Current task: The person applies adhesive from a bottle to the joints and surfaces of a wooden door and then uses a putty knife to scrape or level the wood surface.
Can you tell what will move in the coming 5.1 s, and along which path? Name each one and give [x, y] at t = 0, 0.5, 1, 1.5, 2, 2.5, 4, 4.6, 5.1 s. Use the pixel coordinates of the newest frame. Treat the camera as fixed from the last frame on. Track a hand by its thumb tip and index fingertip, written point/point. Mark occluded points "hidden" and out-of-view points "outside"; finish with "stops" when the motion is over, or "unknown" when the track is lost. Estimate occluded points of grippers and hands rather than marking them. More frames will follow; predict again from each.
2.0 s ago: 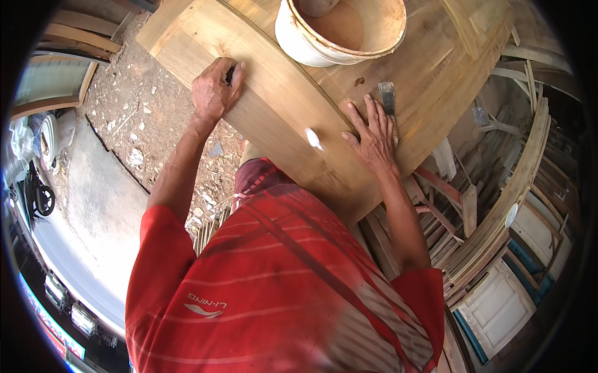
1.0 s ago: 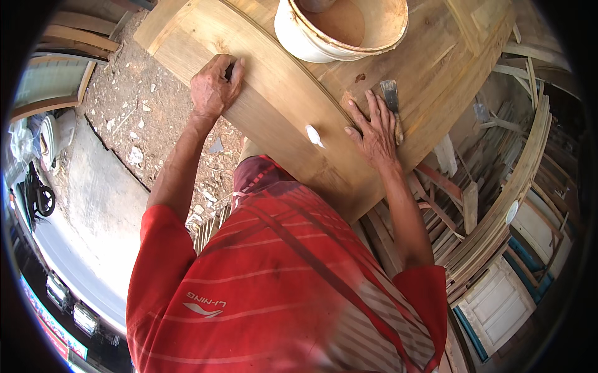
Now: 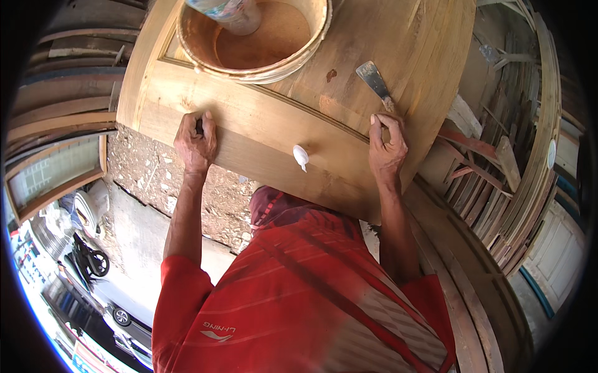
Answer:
small white glue bottle: [300, 155] [300, 155] [300, 155] [300, 155] [300, 155] [300, 155] [296, 152] [388, 206] [383, 204]
left hand: [207, 112]/[203, 118] [199, 120]/[195, 126] [201, 116]/[193, 120] [202, 115]/[193, 116] [206, 115]/[199, 117] [203, 119]/[196, 118] [208, 117]/[201, 115] [164, 62]/[150, 55] [169, 57]/[152, 52]
right hand: [372, 119]/[377, 116] [398, 169]/[399, 173] [416, 189]/[418, 186] [364, 188]/[388, 175] [359, 170]/[391, 153] [413, 168]/[430, 160] [285, 160]/[307, 140] [382, 206]/[382, 202] [383, 205]/[378, 201]

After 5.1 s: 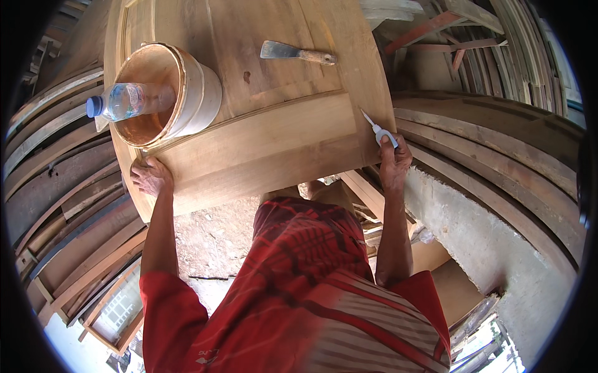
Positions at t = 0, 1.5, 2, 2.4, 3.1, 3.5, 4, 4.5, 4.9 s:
small white glue bottle: [382, 135] [381, 135] [381, 134] [382, 136] [383, 138] [382, 139] [383, 141] [383, 143] [384, 149]
right hand: [384, 136]/[380, 137] [382, 135]/[380, 136] [382, 135]/[380, 136] [384, 137]/[381, 139] [383, 138]/[380, 140] [384, 140]/[382, 143] [385, 142]/[382, 145] [385, 144]/[382, 147] [387, 149]/[383, 150]

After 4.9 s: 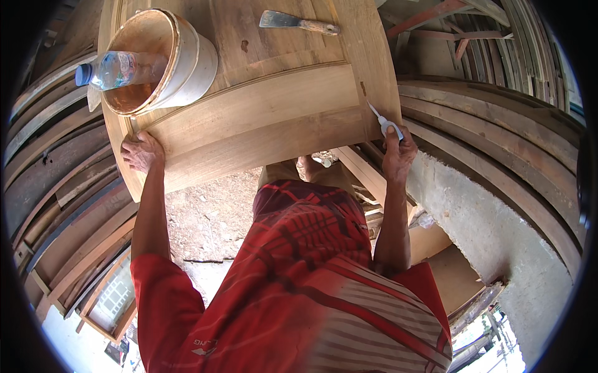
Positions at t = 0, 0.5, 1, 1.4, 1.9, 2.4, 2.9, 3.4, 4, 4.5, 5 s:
small white glue bottle: [387, 126] [387, 127] [388, 117] [386, 97] [383, 95] [383, 96] [383, 99] [384, 103] [382, 87] [380, 74] [379, 75]
right hand: [390, 126]/[386, 128] [390, 128]/[386, 129] [391, 118]/[387, 119] [387, 98]/[384, 100] [384, 96]/[381, 99] [384, 97]/[382, 100] [384, 100]/[381, 104] [387, 102]/[383, 106] [385, 88]/[381, 91] [381, 75]/[378, 78] [381, 76]/[377, 79]

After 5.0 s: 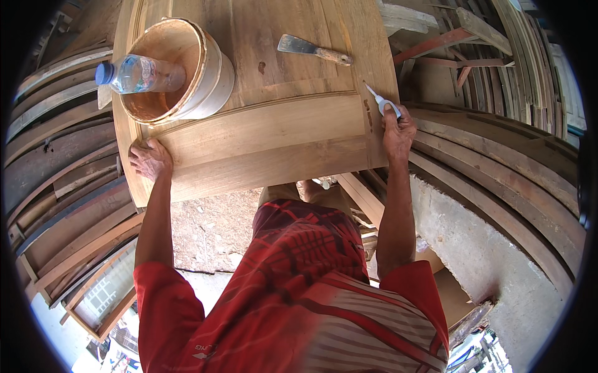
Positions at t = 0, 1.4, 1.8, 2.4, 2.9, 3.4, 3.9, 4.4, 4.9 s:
small white glue bottle: [385, 105] [385, 114] [385, 114] [385, 119] [386, 122] [393, 132] [368, 186] [336, 197] [372, 178]
right hand: [386, 106]/[383, 108] [387, 115]/[383, 119] [387, 115]/[384, 118] [388, 120]/[385, 122] [388, 123]/[385, 128] [397, 132]/[392, 134] [375, 185]/[368, 183] [344, 202]/[337, 201] [377, 183]/[370, 179]

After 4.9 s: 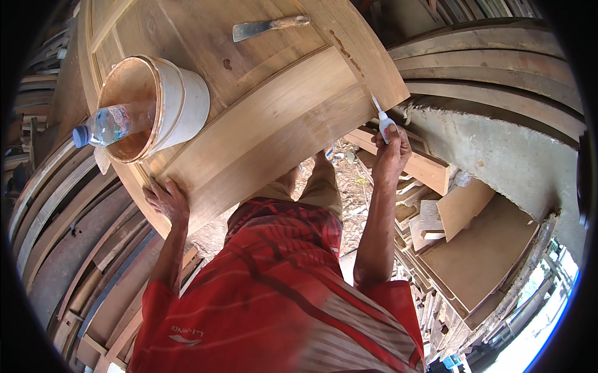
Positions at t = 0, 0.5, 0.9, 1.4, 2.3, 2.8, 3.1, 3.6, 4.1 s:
small white glue bottle: [386, 125] [387, 113] [385, 112] [385, 111] [384, 102] [384, 102] [385, 95] [377, 84] [379, 88]
right hand: [393, 128]/[385, 127] [391, 114]/[385, 111] [393, 111]/[383, 114] [392, 112]/[383, 114] [388, 101]/[382, 104] [388, 101]/[382, 104] [390, 95]/[382, 100] [380, 82]/[375, 89] [385, 90]/[381, 91]

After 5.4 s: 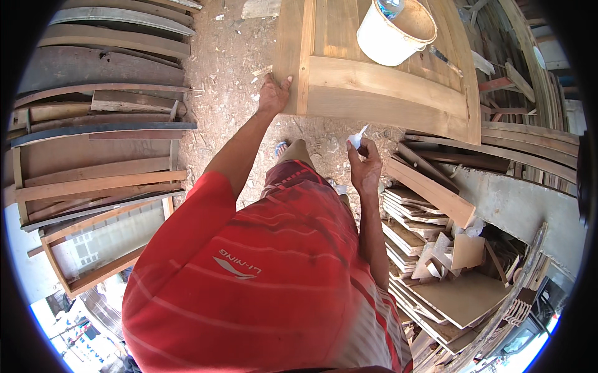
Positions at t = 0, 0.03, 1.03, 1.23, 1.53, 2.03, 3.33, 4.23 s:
small white glue bottle: [356, 140] [356, 137] [353, 106] [344, 107] [308, 67] [245, 20] outside outside
left hand: [291, 78]/[271, 76] [292, 79]/[272, 76] [219, 133]/[219, 141] [241, 104]/[241, 106] [222, 97]/[221, 96] [250, 21]/[258, 24] outside outside
right hand: [350, 144]/[356, 140] [349, 142]/[356, 138] [343, 105]/[351, 109] [338, 107]/[346, 109] [302, 70]/[309, 68] [248, 31]/[259, 21] [289, 9]/[310, 12] [297, 16]/[310, 24]

